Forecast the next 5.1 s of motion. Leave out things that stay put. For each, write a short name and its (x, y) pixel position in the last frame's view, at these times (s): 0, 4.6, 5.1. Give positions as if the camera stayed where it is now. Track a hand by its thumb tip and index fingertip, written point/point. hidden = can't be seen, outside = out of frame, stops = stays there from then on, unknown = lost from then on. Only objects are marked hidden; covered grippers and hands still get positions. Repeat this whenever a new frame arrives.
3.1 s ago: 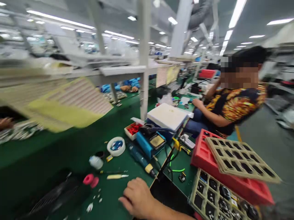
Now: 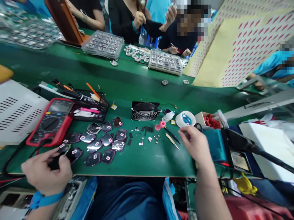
right hand: (179, 130)/(179, 132) (171, 122)/(170, 117) (159, 120)/(159, 115)

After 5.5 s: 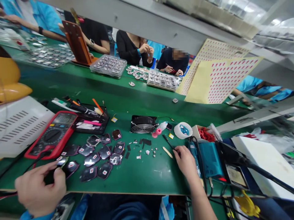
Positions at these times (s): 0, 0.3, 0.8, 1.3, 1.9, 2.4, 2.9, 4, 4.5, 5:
purple smartwatch case with black screen: (119, 147) (119, 147) (119, 147) (119, 147) (119, 147) (119, 147) (119, 147) (119, 153) (128, 170) (151, 183)
green-edged smartwatch case with black screen: hidden (57, 166) (57, 169) (52, 173) (52, 168) (50, 168) (49, 170) (34, 178) (27, 188) (50, 179)
right hand: (173, 149)/(174, 151) (168, 159)/(165, 159) (155, 157)/(152, 154) (159, 151)/(155, 152) (155, 149)/(152, 151) (143, 149)/(143, 152) (144, 149)/(143, 152) (119, 156)/(118, 152) (126, 173)/(121, 167) (150, 185)/(152, 180)

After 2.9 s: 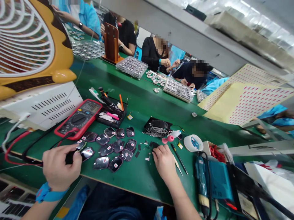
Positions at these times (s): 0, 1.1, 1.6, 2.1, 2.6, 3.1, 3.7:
purple smartwatch case with black screen: (131, 145) (131, 148) (140, 166) (158, 185) (164, 173) (158, 179) (151, 184)
green-edged smartwatch case with black screen: (79, 147) (68, 151) (61, 158) (80, 155) (98, 152) (98, 152) hidden
left hand: (79, 149)/(79, 147) (75, 151)/(77, 149) (71, 158)/(78, 153) (92, 162)/(96, 161) (138, 170)/(145, 163) (153, 181)/(154, 176) (120, 126)/(117, 125)
right hand: (154, 150)/(152, 153) (130, 151)/(130, 147) (137, 169)/(133, 161) (156, 188)/(158, 183) (162, 175)/(159, 166) (162, 185)/(161, 187) (176, 178)/(171, 181)

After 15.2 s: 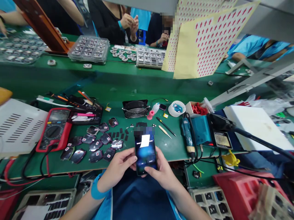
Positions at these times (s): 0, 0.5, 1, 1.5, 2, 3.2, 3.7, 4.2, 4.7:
smartphone: (146, 152) (145, 152) (144, 152) (144, 152) (143, 152) (147, 158) stops
left hand: (139, 156)/(142, 156) (138, 156)/(143, 154) (137, 156)/(142, 150) (136, 157)/(141, 150) (137, 156)/(142, 149) (141, 163)/(147, 158) (141, 162)/(147, 158) (139, 160)/(145, 155) (139, 161)/(145, 155)
right hand: (144, 168)/(147, 146) (143, 172)/(146, 147) (145, 174)/(147, 146) (145, 175)/(147, 146) (145, 175)/(147, 146) (152, 155)/(150, 152) (153, 155)/(151, 151) (147, 166)/(148, 146) (149, 165)/(149, 147)

